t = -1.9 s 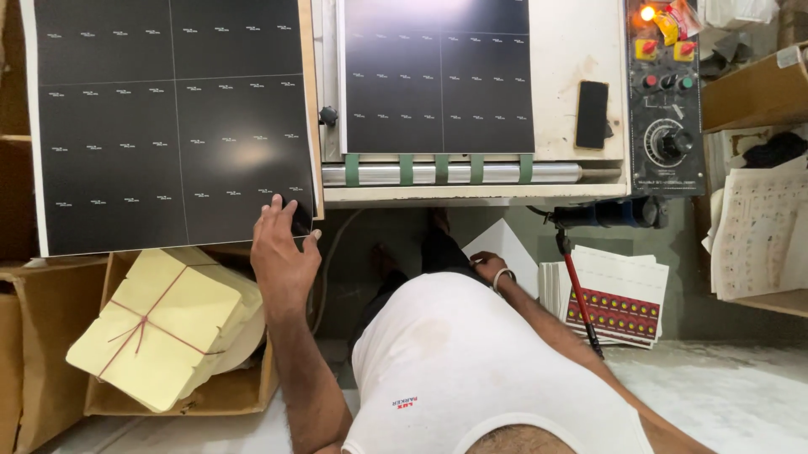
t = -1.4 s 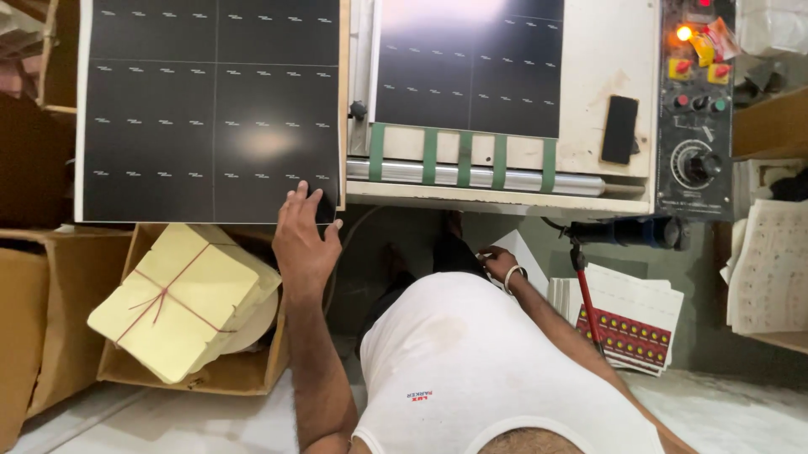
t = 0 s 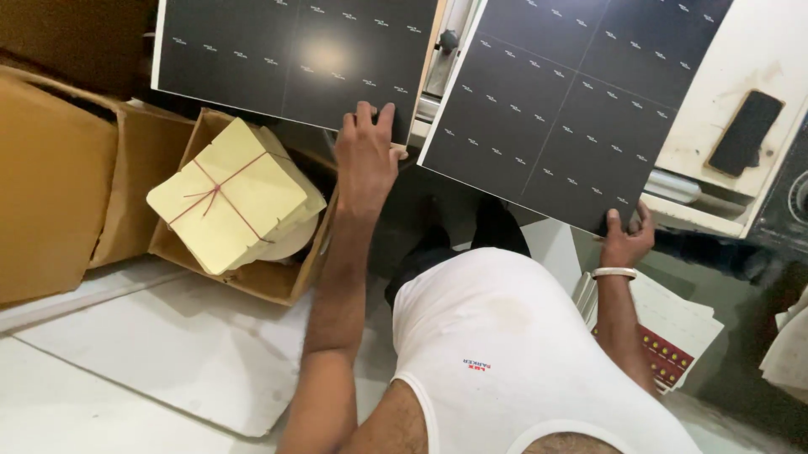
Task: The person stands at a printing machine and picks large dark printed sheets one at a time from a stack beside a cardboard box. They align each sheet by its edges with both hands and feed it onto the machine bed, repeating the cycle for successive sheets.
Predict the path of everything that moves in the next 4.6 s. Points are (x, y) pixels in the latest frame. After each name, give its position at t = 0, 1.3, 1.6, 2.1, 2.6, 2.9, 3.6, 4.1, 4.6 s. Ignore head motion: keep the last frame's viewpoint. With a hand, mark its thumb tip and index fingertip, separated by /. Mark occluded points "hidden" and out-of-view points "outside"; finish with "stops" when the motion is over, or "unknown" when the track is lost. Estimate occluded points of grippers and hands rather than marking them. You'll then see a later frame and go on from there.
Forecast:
large black printed sheet: (576, 76) (565, 87) (571, 74) (594, 44) (659, 2) stops
large black printed sheet: (295, 38) (295, 38) (295, 38) (295, 38) (295, 38) (295, 38) (295, 38) (295, 38) outside
left hand: (401, 151)/(389, 103) (396, 142)/(381, 115) (400, 145)/(382, 120) (400, 146)/(383, 121) (396, 152)/(385, 126) (384, 144)/(377, 119) (356, 131)/(343, 111) (380, 157)/(361, 131) (382, 124)/(384, 122)
right hand: (612, 211)/(638, 198) (606, 228)/(636, 208) (614, 201)/(641, 185) (563, 196)/(581, 178) (506, 211)/(509, 194) (517, 215)/(519, 196) (519, 208)/(529, 188) (519, 203)/(532, 194) (495, 186)/(491, 174)

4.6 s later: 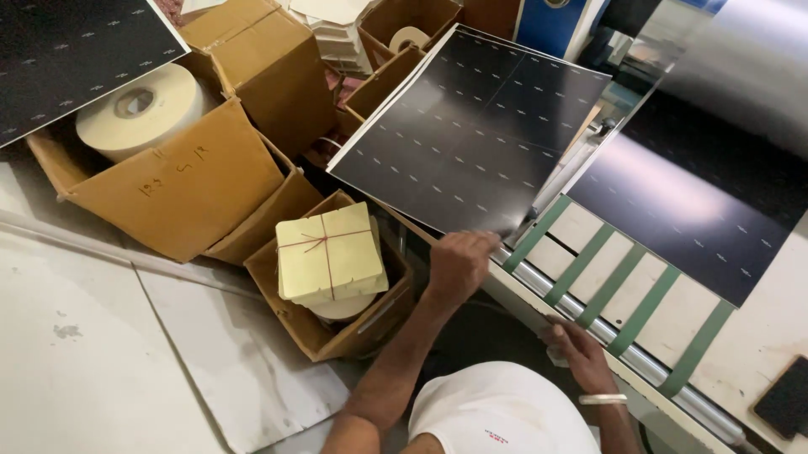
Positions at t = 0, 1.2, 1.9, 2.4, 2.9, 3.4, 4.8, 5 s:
large black printed sheet: (473, 126) (624, 282) (634, 273) (649, 248) (728, 221) stops
large black printed sheet: hidden (473, 133) (473, 133) (473, 133) (473, 133) (473, 133) (480, 131) (510, 160)
left hand: (491, 243)/(492, 242) (474, 251)/(488, 237) (480, 261)/(488, 240) (474, 264)/(478, 239) (471, 264)/(477, 243) (472, 255)/(473, 231) (481, 219)/(483, 218) (542, 290)/(541, 288)
right hand: (555, 335)/(552, 328) (642, 427)/(671, 420) (667, 401)/(703, 392) (665, 361)/(695, 355) (520, 391)/(499, 336) outside/(396, 437) (617, 338)/(607, 329) (593, 309)/(564, 301)

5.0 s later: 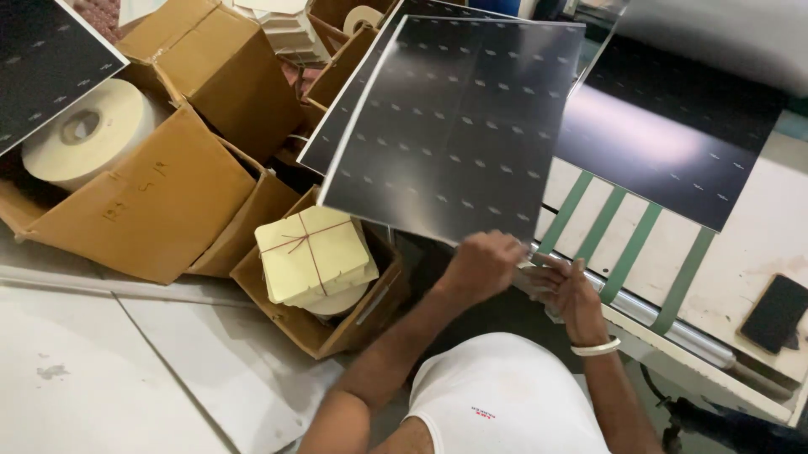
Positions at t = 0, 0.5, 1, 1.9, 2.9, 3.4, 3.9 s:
large black printed sheet: (461, 126) (620, 187) (610, 215) (618, 208) (624, 165) stops
large black printed sheet: hidden (426, 96) (426, 96) (426, 96) (426, 96) (426, 96) (446, 113)
left hand: (513, 253)/(513, 251) (463, 241)/(457, 204) (454, 235)/(457, 207) (452, 228)/(450, 213) (448, 229)/(442, 212) (444, 227)/(443, 212) (483, 233)/(484, 230)
right hand: (567, 265)/(540, 261) (659, 327)/(690, 309) (631, 353)/(659, 340) (652, 326)/(680, 318) (523, 327)/(527, 308) (515, 335)/(523, 315) (531, 292)/(522, 283)

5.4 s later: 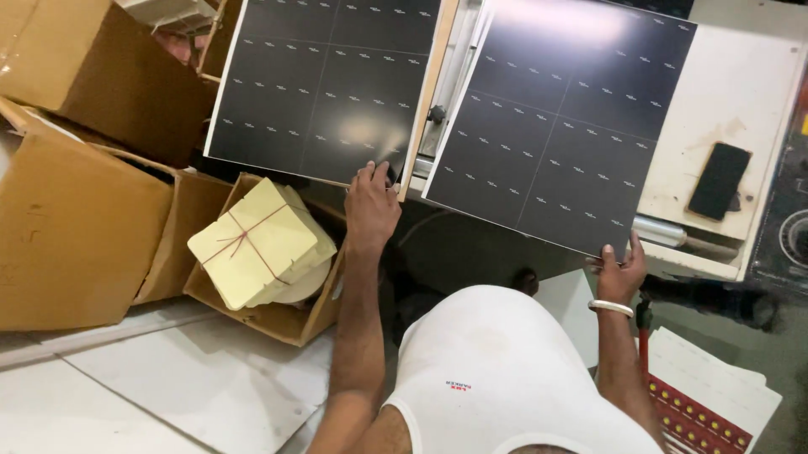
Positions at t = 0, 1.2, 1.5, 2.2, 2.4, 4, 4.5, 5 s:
large black printed sheet: (557, 117) (551, 125) (551, 120) outside stops
large black printed sheet: (328, 47) (328, 47) (328, 47) (328, 47) (328, 47) hidden hidden (517, 141)
left hand: (391, 188)/(383, 163) (395, 193)/(383, 170) (394, 192)/(381, 174) (390, 196)/(376, 175) (387, 190)/(372, 172) (253, 211)/(228, 210) (241, 210)/(223, 210) (244, 212)/(221, 212)
right hand: (608, 248)/(632, 230) (614, 239)/(641, 219) (617, 215)/(645, 198) (489, 276)/(490, 256) (493, 271)/(494, 251) unknown

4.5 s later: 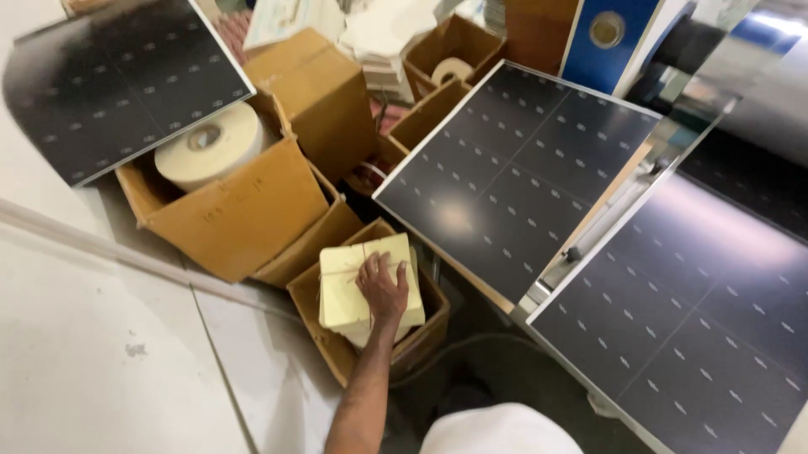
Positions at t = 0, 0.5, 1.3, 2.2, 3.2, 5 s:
large black printed sheet: hidden (689, 336) (687, 331) (800, 250) stops
large black printed sheet: (510, 161) (510, 161) (510, 161) (510, 161) (529, 211) (679, 329)

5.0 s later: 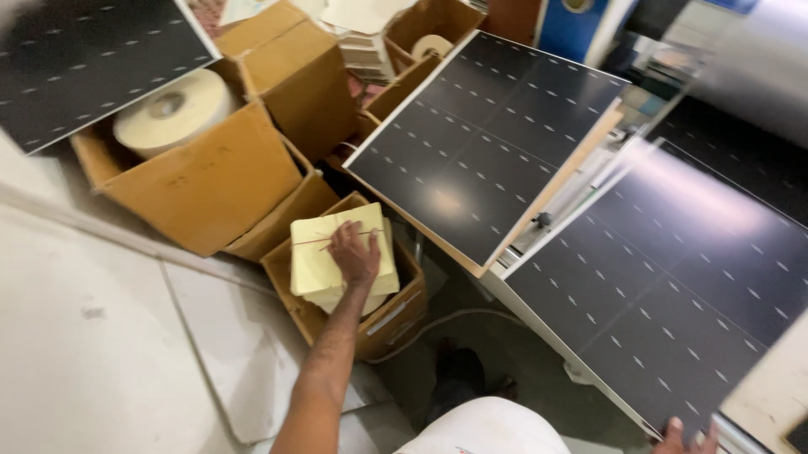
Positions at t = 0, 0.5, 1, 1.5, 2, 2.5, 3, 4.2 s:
large black printed sheet: (656, 275) (634, 284) (639, 277) (654, 289) (662, 245) stops
large black printed sheet: (482, 130) (482, 130) (482, 130) (482, 130) (482, 130) (468, 132) (520, 187) (602, 229)
right hand: (678, 418)/(709, 418) (657, 443)/(698, 433) (671, 424)/(714, 407) (693, 390)/(737, 401) (467, 278)/(484, 246) (479, 226)/(483, 215) (578, 330)/(602, 315) (681, 386)/(707, 370)

